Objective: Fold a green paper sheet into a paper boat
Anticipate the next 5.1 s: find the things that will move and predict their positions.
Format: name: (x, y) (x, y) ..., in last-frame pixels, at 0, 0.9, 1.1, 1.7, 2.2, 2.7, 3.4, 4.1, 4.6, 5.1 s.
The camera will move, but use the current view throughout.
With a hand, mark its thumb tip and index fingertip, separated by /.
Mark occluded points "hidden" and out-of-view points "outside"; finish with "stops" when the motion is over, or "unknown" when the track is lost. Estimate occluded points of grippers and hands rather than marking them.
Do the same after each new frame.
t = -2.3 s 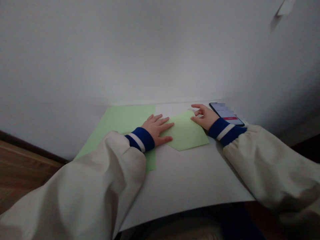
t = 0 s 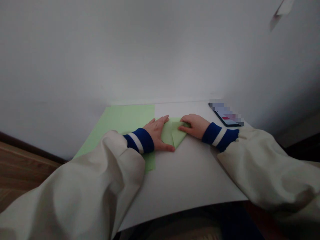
folded green paper: (174, 131) (174, 132) (174, 132) (174, 132) (173, 131) (174, 132) (170, 126) stops
right hand: (179, 128)/(180, 126) (179, 128)/(181, 126) (179, 128)/(180, 125) (178, 127)/(180, 125) (179, 126)/(181, 125) (179, 126)/(181, 125) (178, 133)/(175, 135) (178, 140)/(176, 141) (183, 131)/(183, 133) (179, 137)/(177, 137)

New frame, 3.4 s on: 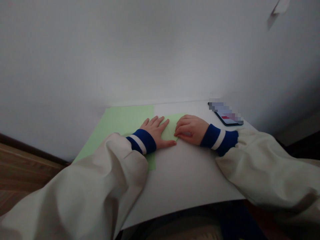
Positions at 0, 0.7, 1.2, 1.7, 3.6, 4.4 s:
right hand: (179, 135)/(176, 137) (179, 142)/(177, 142) (184, 133)/(184, 134) (180, 138)/(178, 139) (188, 124)/(192, 127) (185, 127)/(182, 120)

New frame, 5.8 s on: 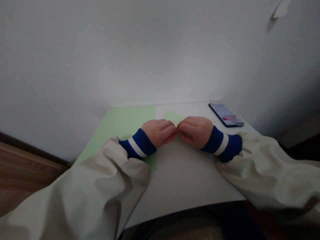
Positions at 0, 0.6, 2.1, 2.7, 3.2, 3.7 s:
left hand: (177, 133)/(174, 132) (168, 128)/(168, 130) (163, 125)/(165, 126) (159, 129)/(159, 129) (160, 129)/(160, 125) (164, 130)/(167, 130)
right hand: (181, 132)/(179, 133) (189, 128)/(187, 129) (188, 124)/(186, 126) (192, 123)/(187, 122) (192, 122)/(189, 123) (184, 140)/(178, 133)

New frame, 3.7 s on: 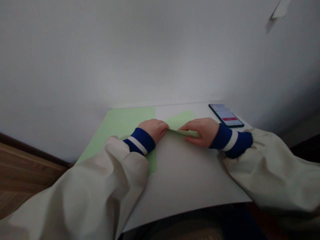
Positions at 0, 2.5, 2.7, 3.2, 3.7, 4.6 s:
folded green paper: (179, 124) (180, 133) (180, 132) (181, 134) stops
left hand: (166, 129)/(168, 129) (173, 143)/(173, 139) (175, 141)/(172, 138) (170, 137)/(165, 139) stops
right hand: (186, 139)/(180, 132) (192, 138)/(186, 138) (190, 136)/(187, 137) (195, 134)/(195, 134) (201, 134)/(203, 134) (201, 134)/(198, 127)

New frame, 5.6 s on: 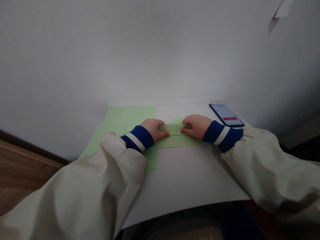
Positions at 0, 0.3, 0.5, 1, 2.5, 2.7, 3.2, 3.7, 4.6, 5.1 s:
left hand: (169, 134)/(163, 132) (164, 135)/(161, 131) (162, 134)/(160, 131) (154, 133)/(157, 131) (170, 135)/(163, 132) (169, 135)/(163, 132) (169, 136)/(163, 132) (169, 136)/(163, 132) (169, 130)/(164, 118) (161, 134)/(158, 119)
right hand: (181, 130)/(184, 128) (182, 130)/(185, 128) (182, 130)/(185, 129) (182, 130)/(185, 128) (190, 133)/(193, 128) (195, 132)/(198, 129) (199, 132)/(206, 132) (202, 133)/(208, 131) (181, 134)/(173, 133) (194, 132)/(188, 135)

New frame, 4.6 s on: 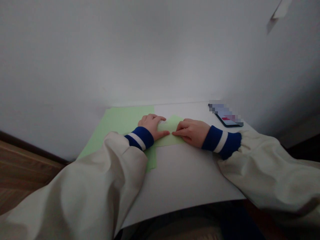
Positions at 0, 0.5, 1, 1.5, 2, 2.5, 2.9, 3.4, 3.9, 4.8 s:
folded green paper: (172, 131) (175, 133) (176, 134) (175, 131) (172, 128) (172, 123) (175, 117) (177, 122) (176, 127) (176, 130)
left hand: (169, 132)/(164, 120) (161, 136)/(158, 121) (157, 138)/(157, 123) (157, 134)/(158, 122) (165, 131)/(160, 119) (162, 128)/(159, 113) (162, 119)/(160, 119) (168, 130)/(169, 123) (166, 132)/(169, 129) (177, 147)/(177, 135)
right hand: (180, 136)/(173, 135) (193, 134)/(188, 136) (203, 132)/(206, 135) (193, 130)/(201, 131) (182, 134)/(186, 126) (185, 130)/(186, 114) (187, 119)/(186, 113) (191, 125)/(186, 123) (183, 137)/(183, 138) (181, 137)/(179, 134)

